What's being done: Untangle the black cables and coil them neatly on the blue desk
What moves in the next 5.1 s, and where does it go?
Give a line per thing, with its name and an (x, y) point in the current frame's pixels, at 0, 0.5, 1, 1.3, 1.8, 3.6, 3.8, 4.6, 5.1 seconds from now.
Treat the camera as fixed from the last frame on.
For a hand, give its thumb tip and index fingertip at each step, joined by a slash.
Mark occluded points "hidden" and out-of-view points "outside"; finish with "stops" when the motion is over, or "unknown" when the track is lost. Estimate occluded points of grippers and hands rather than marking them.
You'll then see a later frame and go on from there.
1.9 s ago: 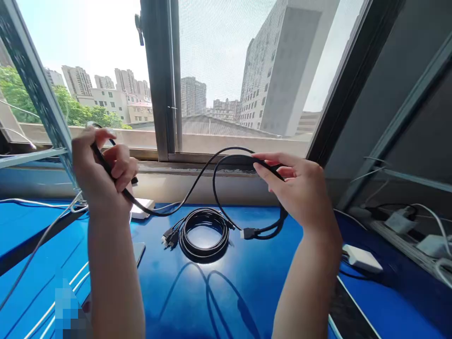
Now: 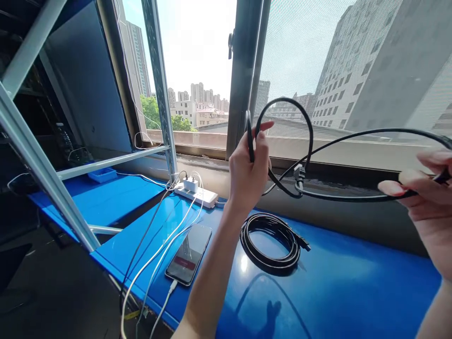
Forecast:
black HDMI cable: (311, 165) (297, 173) (308, 183) (323, 168) (316, 177) (328, 210) (339, 206) (303, 183) (304, 170)
left hand: (263, 132)/(275, 124) (218, 132)/(229, 122) (283, 132)/(302, 136) (286, 134)/(300, 142) (162, 151)/(172, 153) (303, 192)/(306, 224) (287, 171)/(294, 194) (248, 158)/(252, 143) (245, 156)/(259, 146)

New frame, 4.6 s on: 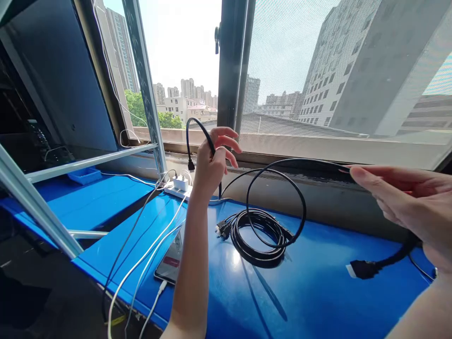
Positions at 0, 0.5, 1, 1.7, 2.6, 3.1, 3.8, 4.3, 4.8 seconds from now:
black HDMI cable: (286, 179) (287, 166) (287, 168) (278, 175) (295, 178) (295, 183) (283, 183) (272, 167) (276, 192)
left hand: (233, 156)/(236, 141) (230, 153)/(242, 143) (235, 153)/(252, 158) (235, 145)/(253, 157) (228, 149)/(242, 155) (228, 145)/(240, 154) (210, 126)/(199, 155) (210, 139)/(202, 151) (255, 130)/(279, 166)
right hand: (343, 173)/(355, 170) (368, 158)/(364, 144) (340, 156)/(338, 156) (315, 177)/(309, 184) (345, 170)/(336, 180) (321, 178)/(309, 184) (319, 189)/(313, 203) (317, 155)/(319, 166) (320, 153)/(309, 133)

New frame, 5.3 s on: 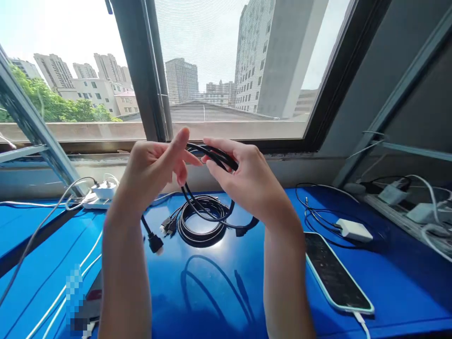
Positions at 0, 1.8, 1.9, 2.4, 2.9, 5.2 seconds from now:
black HDMI cable: (208, 179) (194, 115) (197, 115) (225, 125) (208, 116) (217, 140)
left hand: (199, 124)/(195, 171) (182, 134)/(166, 145) (186, 136)/(169, 147) (204, 156)/(208, 168) (204, 156)/(204, 167) (190, 141)/(196, 145)
right hand: (206, 162)/(196, 141) (232, 114)/(232, 137) (233, 112)/(237, 140) (249, 101)/(270, 145) (227, 121)/(243, 156) (221, 141)/(243, 107)

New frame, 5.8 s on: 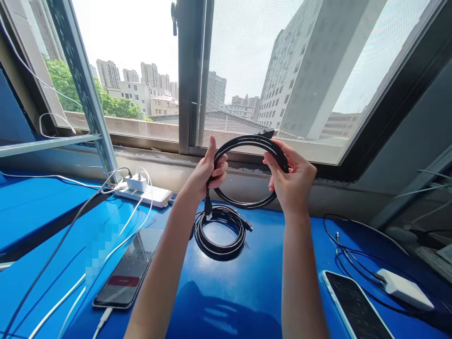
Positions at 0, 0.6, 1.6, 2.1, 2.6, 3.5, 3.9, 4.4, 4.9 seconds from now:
black HDMI cable: (248, 170) (258, 178) (255, 166) (243, 156) (239, 161) (236, 162) (241, 167) (225, 212) (225, 223)
left hand: (218, 135)/(221, 166) (234, 150)/(245, 164) (260, 141)/(259, 156) (243, 137)/(247, 154) (239, 139)/(243, 160) (219, 132)/(232, 153) (233, 141)/(236, 157) (216, 209)/(213, 204) (213, 215)/(214, 212)
right hand: (263, 154)/(265, 142) (274, 149)/(275, 148) (278, 142)/(277, 154) (265, 138)/(275, 169) (264, 143)/(254, 174) (248, 146)/(252, 129) (263, 141)/(264, 138) (232, 203)/(235, 198) (237, 217)/(234, 210)

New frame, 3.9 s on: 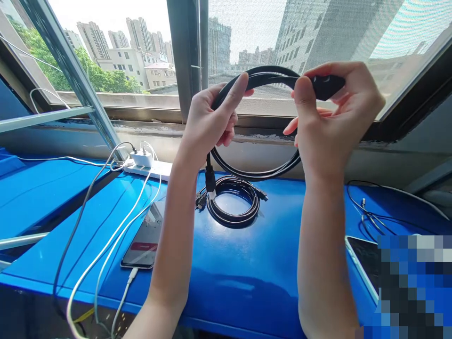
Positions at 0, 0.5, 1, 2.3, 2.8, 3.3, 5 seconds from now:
black HDMI cable: (258, 122) (236, 182) (236, 193) (237, 195) stops
left hand: (247, 82)/(252, 108) (226, 179)/(222, 174) (223, 186)/(224, 182) unknown
right hand: (294, 73)/(293, 73) (244, 173)/(247, 167) (249, 186)/(245, 180) (244, 189)/(239, 180) (245, 187)/(242, 177) (252, 174)/(250, 172) (252, 182)/(254, 179)

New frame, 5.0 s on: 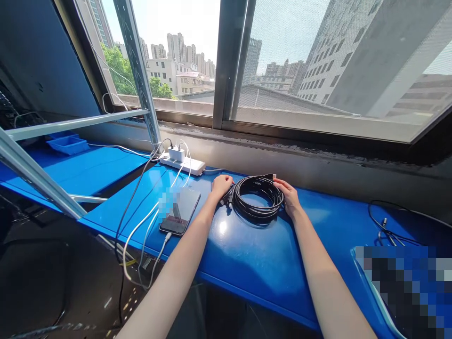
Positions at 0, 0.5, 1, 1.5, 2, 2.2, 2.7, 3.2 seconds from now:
right hand: (270, 183)/(272, 181) (271, 183)/(272, 181) (272, 184)/(273, 182) (285, 185)/(281, 188) (283, 187)/(276, 186) (280, 185)/(273, 186) (278, 185)/(272, 185) (275, 187)/(273, 186)

